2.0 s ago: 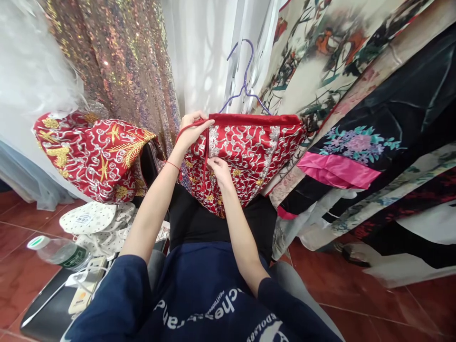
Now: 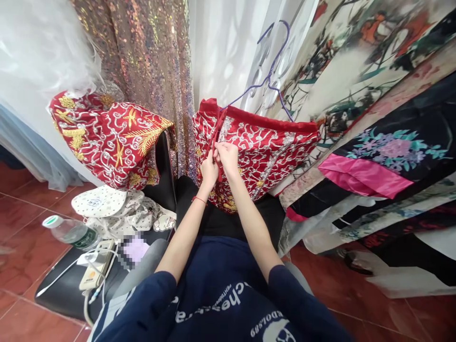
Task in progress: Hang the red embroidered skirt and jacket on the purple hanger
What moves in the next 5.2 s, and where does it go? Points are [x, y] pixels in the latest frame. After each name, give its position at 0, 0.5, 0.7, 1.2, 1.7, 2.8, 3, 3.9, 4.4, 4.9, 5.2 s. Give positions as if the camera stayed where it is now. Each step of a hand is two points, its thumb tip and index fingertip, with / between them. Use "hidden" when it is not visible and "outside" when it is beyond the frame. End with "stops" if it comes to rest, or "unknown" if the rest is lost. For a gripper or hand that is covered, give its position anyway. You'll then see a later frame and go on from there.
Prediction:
red embroidered skirt: [251, 152] [255, 155] [254, 153] [253, 156] [252, 154] [252, 154] [253, 153] [256, 143] [255, 134] stops
left hand: [213, 161]/[215, 151] [219, 158]/[220, 158] [219, 157]/[219, 160] [216, 136]/[216, 140] [214, 163]/[214, 161] [217, 138]/[216, 144] [216, 128]/[215, 129] [218, 144]/[218, 140] [211, 142]/[209, 141] stops
right hand: [216, 143]/[215, 154] [223, 113]/[218, 121] [222, 118]/[220, 125] [219, 122]/[220, 132] [217, 142]/[222, 151] [212, 166]/[210, 175] [216, 160]/[216, 165] [217, 134]/[215, 141] [218, 131]/[216, 141] [211, 137]/[208, 146] [218, 135]/[213, 138]

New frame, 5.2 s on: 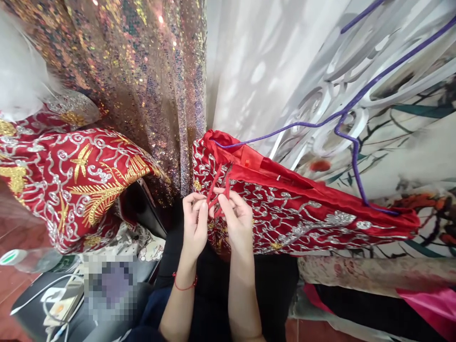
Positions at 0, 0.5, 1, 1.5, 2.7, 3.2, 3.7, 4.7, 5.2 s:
red embroidered skirt: [281, 211] [281, 212] [266, 210] [265, 207] [237, 194] [232, 192] [241, 196] [252, 208] [278, 207]
left hand: [205, 204]/[204, 201] [213, 211]/[214, 214] [172, 192]/[176, 195] [170, 195]/[170, 185] [124, 276]/[115, 287] [114, 275]/[99, 277] [134, 264]/[100, 278] [179, 245]/[180, 239] unknown
right hand: [218, 197]/[211, 194] [215, 204]/[215, 204] [276, 197]/[278, 198] [330, 214]/[335, 219] [221, 210]/[229, 207] [221, 211]/[228, 207] [222, 212]/[229, 208] [225, 201]/[218, 201] [219, 183]/[222, 181]

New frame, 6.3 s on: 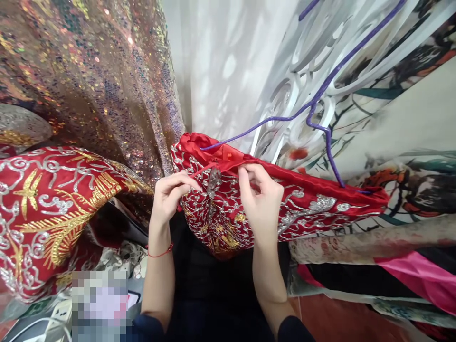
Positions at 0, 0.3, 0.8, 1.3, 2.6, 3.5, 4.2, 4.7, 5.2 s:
red embroidered skirt: [278, 204] [267, 203] [270, 202] [278, 207] [274, 211] [266, 202] [278, 195] [261, 199] [245, 190]
left hand: [194, 182]/[200, 188] [190, 175]/[193, 180] [220, 199]/[209, 194] [192, 164]/[192, 164] [176, 155]/[174, 149] [187, 139]/[187, 148] [184, 146]/[181, 140] [198, 218]/[198, 203] [196, 179]/[187, 186]
right hand: [241, 172]/[233, 176] [215, 201]/[208, 205] [216, 184]/[208, 190] [240, 171]/[229, 168] [256, 180]/[249, 179] [341, 197]/[348, 189] [362, 177]/[359, 175] [314, 227]/[320, 216] [289, 197]/[294, 195]

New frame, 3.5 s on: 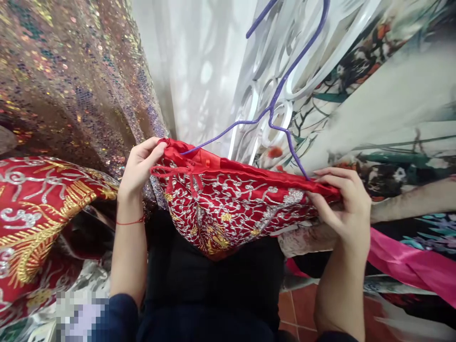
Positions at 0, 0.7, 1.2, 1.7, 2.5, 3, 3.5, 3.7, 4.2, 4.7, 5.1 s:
red embroidered skirt: [235, 199] [243, 192] [240, 197] [226, 189] [223, 193] [236, 200] [233, 203] [242, 214] [222, 231] stops
red and gold embroidered jacket: [39, 223] [39, 223] [39, 223] [39, 223] [39, 223] [39, 223] [39, 223] [39, 223] outside outside outside
left hand: [165, 144]/[167, 153] [164, 151]/[161, 146] [184, 221]/[184, 206] [182, 183]/[173, 190] [172, 184]/[167, 186] [175, 186]/[161, 174] [214, 183]/[188, 147] [191, 208]/[180, 186] [158, 242]/[156, 235] [35, 261]/[55, 234] unknown
right hand: [307, 190]/[311, 183] [322, 171]/[321, 170] [289, 220]/[296, 210] [268, 194]/[274, 192] [256, 220]/[260, 210] [274, 220]/[306, 219] [254, 195]/[264, 178] [199, 227]/[190, 219] outside outside outside

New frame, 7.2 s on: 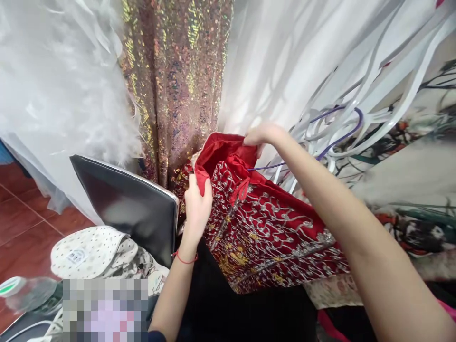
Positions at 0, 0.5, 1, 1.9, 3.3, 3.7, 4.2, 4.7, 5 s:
red and gold embroidered jacket: [217, 161] [219, 183] [269, 228] [268, 204] [285, 210] [293, 205] [261, 194] [253, 195] [260, 187]
left hand: [208, 180]/[205, 183] [252, 173]/[245, 177] [316, 137]/[294, 164] [300, 143]/[278, 158] [343, 153]/[326, 180] [292, 182]/[290, 175] [262, 225]/[245, 216] [232, 226]/[228, 221] [209, 186]/[207, 189]
right hand: [244, 150]/[245, 154] [248, 170]/[250, 167] [267, 168]/[263, 165] [336, 168]/[326, 176] [315, 198]/[317, 198] [346, 198]/[336, 202] [339, 200]/[326, 203] [338, 201]/[324, 204] [337, 206]/[325, 210]

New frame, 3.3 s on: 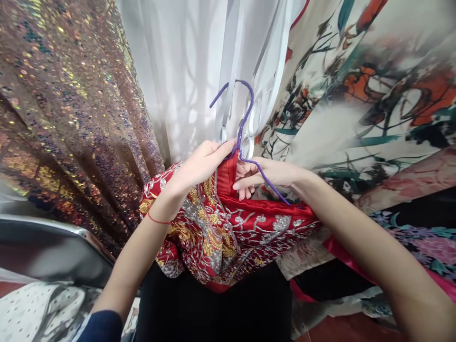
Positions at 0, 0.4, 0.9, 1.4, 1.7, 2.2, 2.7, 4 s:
red and gold embroidered jacket: [196, 219] [204, 209] [192, 200] [190, 201] [177, 196] [178, 184] [217, 180] [251, 194]
left hand: [244, 140]/[242, 169] [198, 184]/[200, 176] [216, 226]/[192, 224] [189, 236]/[185, 232] [129, 208]/[130, 211] [104, 168]/[105, 156] [164, 186]/[144, 175] [162, 168]/[159, 159]
right hand: [231, 194]/[241, 190] [265, 183]/[263, 187] [262, 185]/[256, 190] [261, 187]/[255, 192] [261, 192]/[257, 198] [290, 199]/[294, 204] [320, 194]/[319, 197] [327, 240]/[327, 237]

